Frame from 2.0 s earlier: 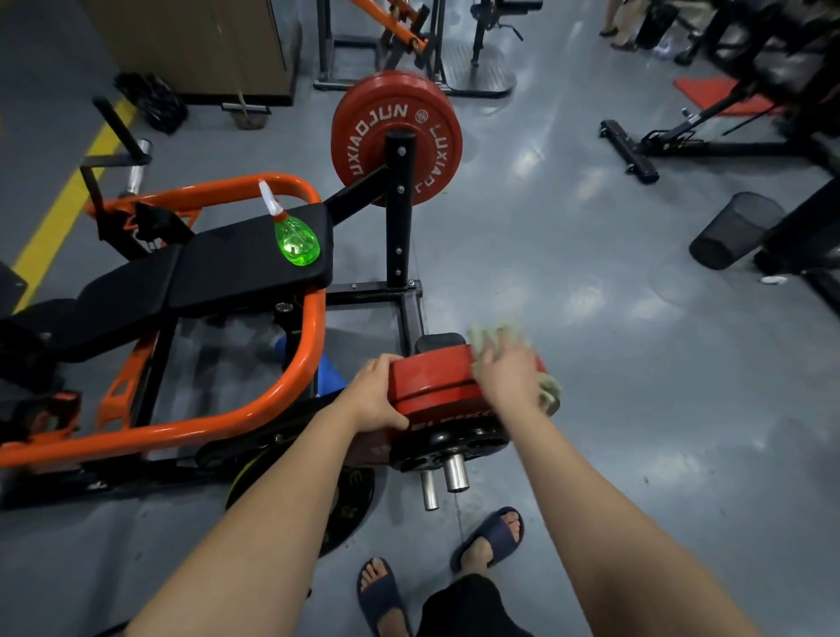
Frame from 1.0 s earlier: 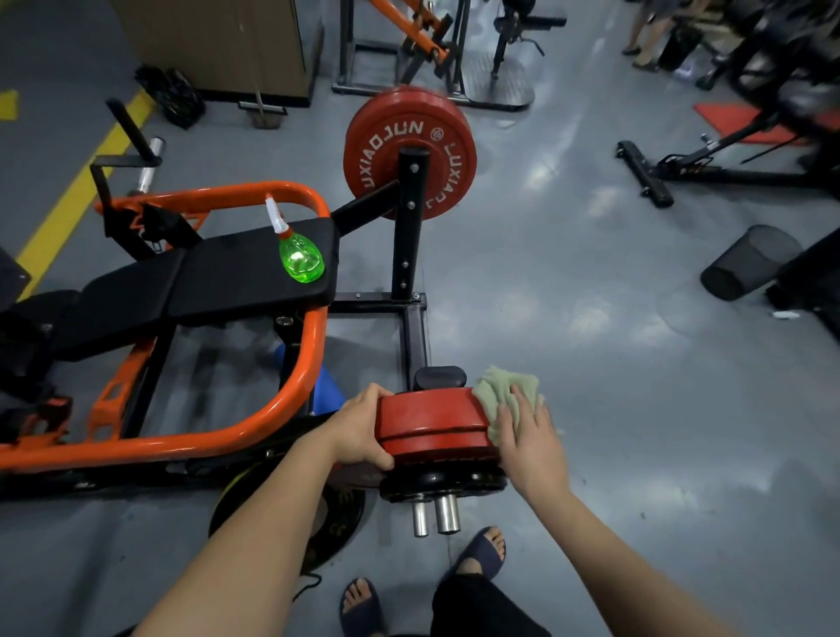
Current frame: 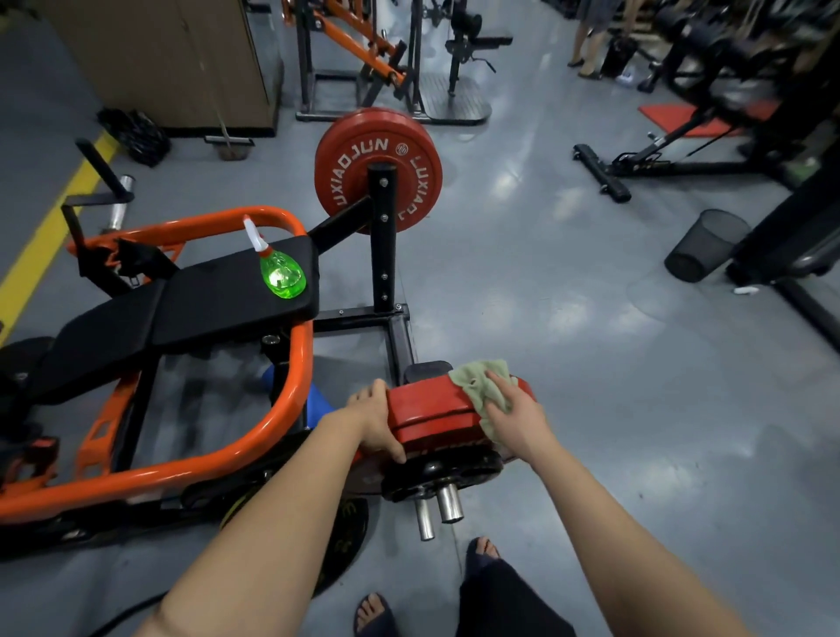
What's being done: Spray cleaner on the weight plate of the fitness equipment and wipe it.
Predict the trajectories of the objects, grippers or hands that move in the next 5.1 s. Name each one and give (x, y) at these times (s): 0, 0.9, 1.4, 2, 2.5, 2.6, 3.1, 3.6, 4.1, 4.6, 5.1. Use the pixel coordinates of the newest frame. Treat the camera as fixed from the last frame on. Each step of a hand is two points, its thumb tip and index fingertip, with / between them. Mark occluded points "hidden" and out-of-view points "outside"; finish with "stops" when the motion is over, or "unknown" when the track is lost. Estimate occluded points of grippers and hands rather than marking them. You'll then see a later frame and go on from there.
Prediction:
light green cloth: (484, 390) (559, 429) (570, 422) (494, 389) (485, 385) (521, 396) (433, 386) (460, 384) (503, 372) (539, 374) (514, 374)
left hand: (405, 461)/(384, 397) (521, 442)/(502, 364) (522, 436)/(504, 375) (483, 428)/(478, 382) (416, 456)/(397, 387) (403, 462)/(389, 391) (396, 466)/(377, 397) (391, 467)/(375, 400) (406, 463)/(382, 390) (485, 435)/(464, 346) (476, 350)/(462, 373)
right hand: (488, 402)/(486, 371) (565, 429)/(555, 425) (582, 424)/(574, 413) (492, 411)/(492, 384) (493, 403)/(496, 382) (519, 400)/(524, 393) (432, 411)/(430, 379) (449, 405)/(463, 378) (485, 378)/(496, 370) (536, 383)/(530, 382) (518, 385)/(512, 368)

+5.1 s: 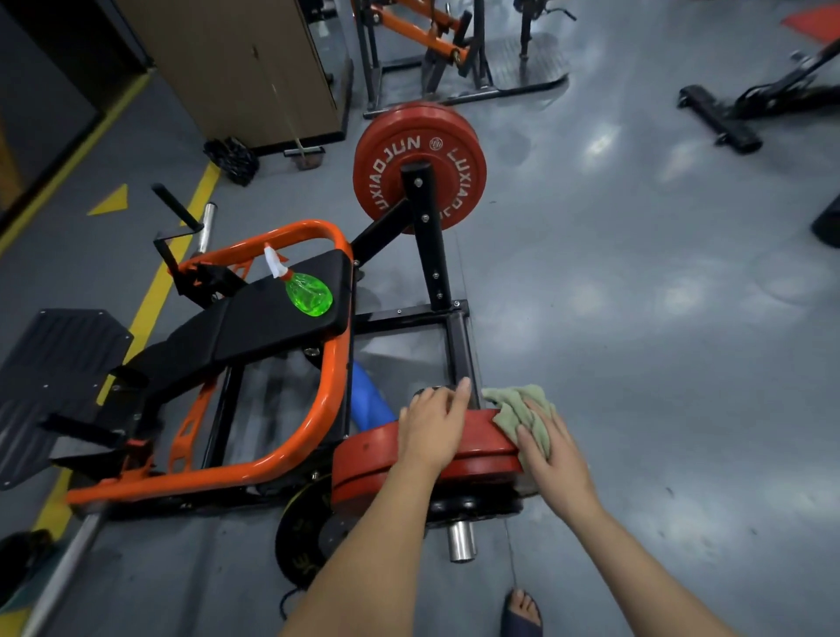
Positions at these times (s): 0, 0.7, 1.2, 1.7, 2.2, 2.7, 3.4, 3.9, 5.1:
light green cloth: (521, 411) (553, 417) (545, 397) (467, 411) (413, 415) (396, 436) (333, 392) (349, 391) (310, 490)
green spray bottle: (304, 289) (304, 289) (304, 289) (304, 289) (304, 289) (304, 289) (304, 289) (304, 290) (318, 415)
left hand: (467, 387)/(460, 409) (463, 398)/(452, 417) (420, 397)/(428, 420) (391, 406)/(389, 430) (356, 418)/(357, 438) (339, 444)/(338, 442) (301, 393)/(305, 382) (290, 303)/(281, 277) (277, 385)/(291, 365)
right hand: (521, 427)/(522, 402) (546, 420)/(547, 427) (542, 408)/(539, 401) (450, 422)/(465, 405) (394, 429)/(413, 407) (394, 476)/(396, 420) (338, 412)/(342, 380) (353, 430)/(357, 405) (284, 436)/(346, 399)

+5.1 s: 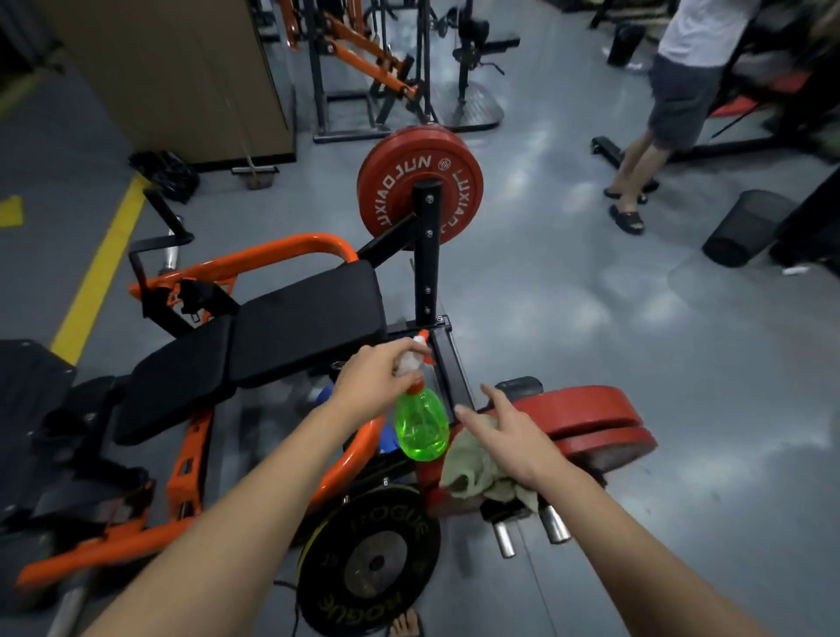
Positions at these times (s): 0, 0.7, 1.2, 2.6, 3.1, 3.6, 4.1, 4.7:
light green cloth: (478, 473) outside outside (453, 380) (447, 383) (448, 403) (454, 395) (553, 409)
green spray bottle: (420, 412) outside outside (388, 386) (365, 333) (360, 306) stops
left hand: (419, 375)/(430, 354) outside/(654, 563) (528, 541)/(516, 544) (390, 346)/(382, 354) (352, 288)/(345, 306) (348, 282)/(341, 274) (352, 308)/(331, 283) (511, 385)/(498, 369)
right hand: (457, 418)/(478, 386) outside/(613, 592) outside (374, 364)/(398, 338) (443, 376)/(465, 377) (446, 392)/(458, 401) (443, 388)/(463, 385) (556, 441)/(583, 405)

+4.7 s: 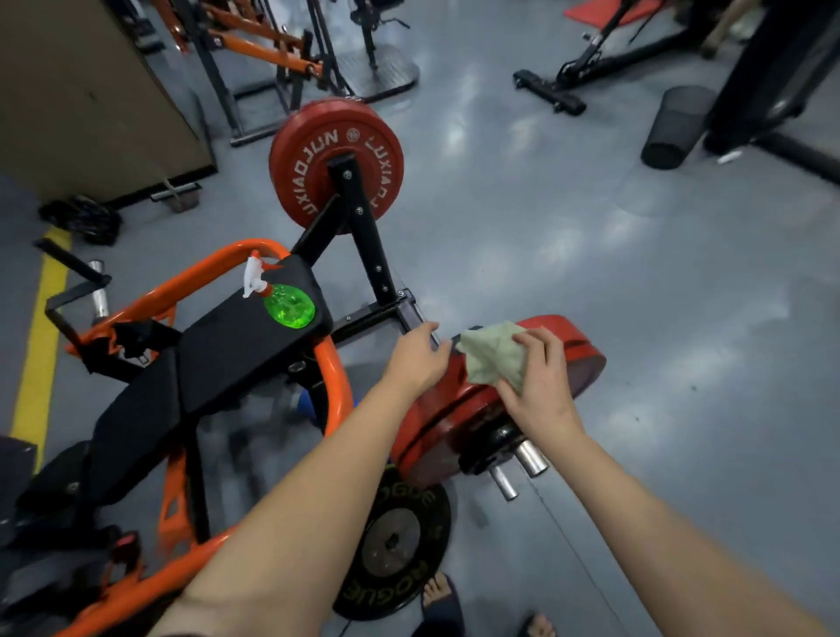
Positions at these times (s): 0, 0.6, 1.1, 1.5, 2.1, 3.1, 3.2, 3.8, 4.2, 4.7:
light green cloth: (492, 353) (607, 395) (517, 410) (600, 364) (569, 381) (547, 391) (526, 403) (551, 389) (501, 418) (530, 399)
left hand: (447, 340)/(435, 328) (502, 336)/(476, 339) (495, 336)/(472, 340) (492, 335)/(477, 345) (492, 332)/(481, 350) (494, 330)/(482, 348) (493, 330)/(482, 346) (474, 340)/(470, 357) (425, 374)/(428, 391) (460, 346)/(455, 348)
right hand: (501, 383)/(519, 341) (594, 408)/(607, 409) (487, 436)/(501, 416) (582, 381)/(596, 372) (562, 384)/(571, 382) (550, 391)/(548, 388) (528, 396)/(527, 395) (557, 379)/(560, 380) (486, 416)/(498, 405) (512, 401)/(519, 387)

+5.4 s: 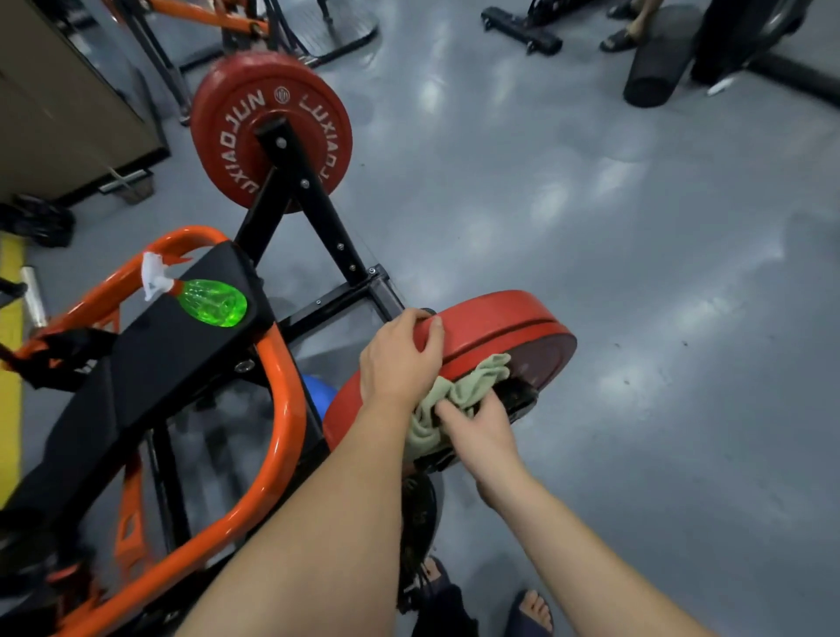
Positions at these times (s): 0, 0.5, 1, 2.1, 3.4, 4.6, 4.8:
light green cloth: (453, 399) (451, 410) (540, 361) (528, 368) (565, 353) (523, 370) (498, 380)
left hand: (435, 316)/(431, 318) (432, 313)/(429, 327) (429, 314)/(428, 328) (426, 313)/(427, 335) (426, 309)/(428, 333) (402, 325)/(403, 364) (374, 345)/(377, 377)
right hand: (435, 404)/(441, 382) (423, 434)/(437, 403) (530, 359)/(543, 354) (519, 366)/(538, 362) (562, 355)/(574, 348) (504, 382)/(510, 376) (475, 387)/(489, 389)

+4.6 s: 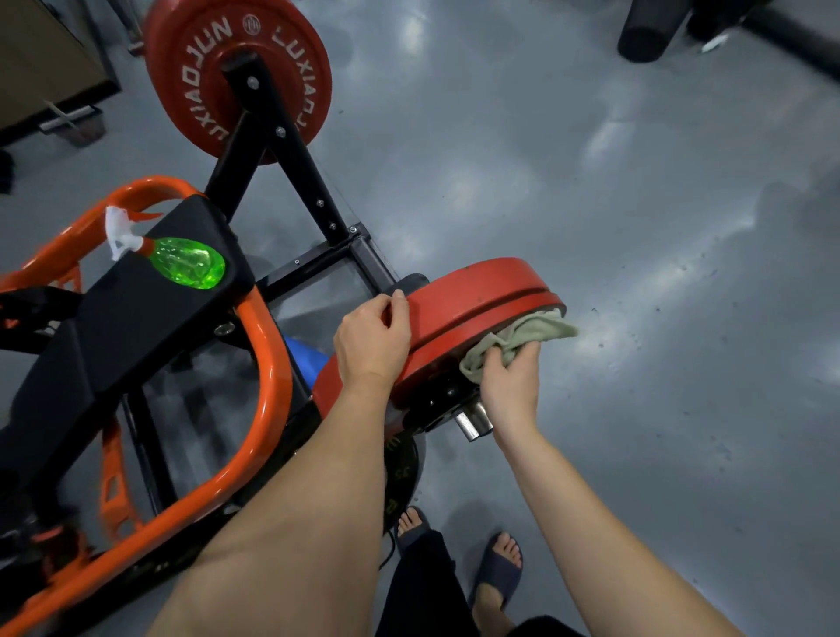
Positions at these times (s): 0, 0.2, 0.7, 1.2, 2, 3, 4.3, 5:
light green cloth: (514, 339) (491, 349) (381, 455) (494, 363) (465, 368) (534, 324) (510, 340) (546, 323)
left hand: (395, 292)/(397, 332) (366, 313)/(370, 346) (310, 389)/(326, 405) (337, 346)/(337, 330) (437, 271)/(422, 294) (436, 267)/(433, 304) (435, 263)/(430, 299) (440, 262)/(425, 298)
right hand: (495, 351)/(502, 344) (468, 356)/(481, 357) (378, 471)/(386, 458) (503, 366)/(507, 365) (431, 391)/(435, 384) (528, 331)/(527, 323) (502, 339)/(511, 333) (537, 333)/(548, 320)

